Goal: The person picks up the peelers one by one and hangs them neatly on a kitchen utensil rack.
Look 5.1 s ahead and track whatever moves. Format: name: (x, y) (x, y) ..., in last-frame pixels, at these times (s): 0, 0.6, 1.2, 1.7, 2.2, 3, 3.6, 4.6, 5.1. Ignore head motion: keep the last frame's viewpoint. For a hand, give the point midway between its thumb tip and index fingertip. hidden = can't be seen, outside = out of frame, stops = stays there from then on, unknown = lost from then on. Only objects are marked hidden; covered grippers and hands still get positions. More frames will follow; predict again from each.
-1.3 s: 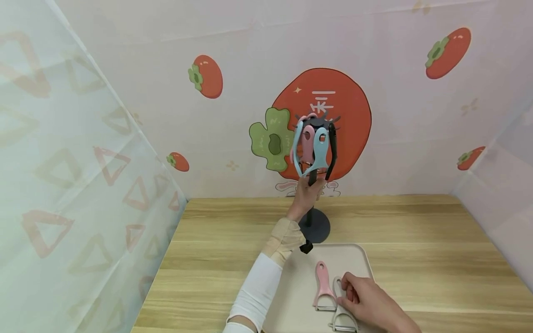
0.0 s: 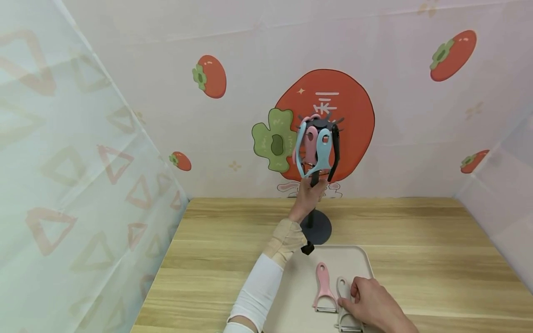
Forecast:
light gray peeler: (345, 304) (346, 305) (349, 293) (350, 278) (358, 240) (359, 206) (364, 187) (361, 154) (356, 141)
right hand: (343, 303) (344, 301) (345, 291) (345, 276) (353, 237) (356, 205) (362, 186) (359, 153) (354, 140)

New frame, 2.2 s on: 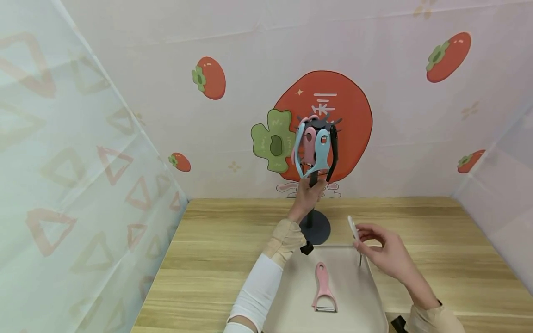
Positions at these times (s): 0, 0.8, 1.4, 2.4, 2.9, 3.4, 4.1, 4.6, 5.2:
light gray peeler: (356, 240) (357, 206) (362, 187) (358, 154) (354, 142) (350, 140) (343, 139) (339, 139) (334, 141)
right hand: (351, 237) (354, 205) (360, 186) (357, 154) (352, 140) (349, 139) (343, 137) (340, 138) (333, 141)

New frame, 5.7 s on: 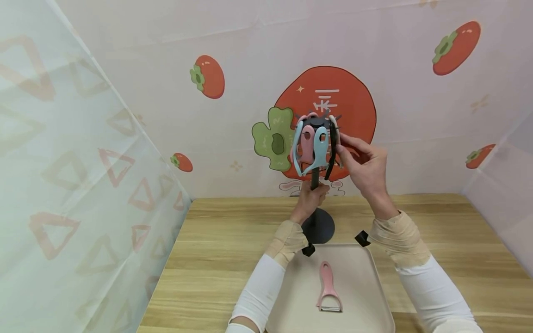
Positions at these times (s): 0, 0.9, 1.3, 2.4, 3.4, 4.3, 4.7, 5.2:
pink peeler: (327, 287) (327, 287) (327, 287) (327, 287) (325, 286) (330, 282) (337, 276) (345, 262)
right hand: (337, 141) (348, 168) (345, 197) (323, 275) (321, 277) (323, 277) (329, 269) (335, 258)

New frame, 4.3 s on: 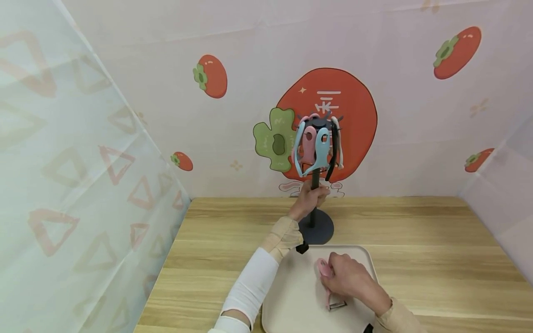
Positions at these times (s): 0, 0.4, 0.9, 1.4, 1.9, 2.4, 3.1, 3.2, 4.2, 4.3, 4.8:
pink peeler: (329, 283) (336, 277) (345, 262) (348, 245) (352, 229) (357, 205) (358, 179) (358, 175) (355, 149) (355, 146) (346, 136)
right hand: (323, 277) (329, 270) (335, 259) (338, 238) (347, 226) (353, 204) (358, 177) (357, 173) (355, 147) (353, 144) (345, 134)

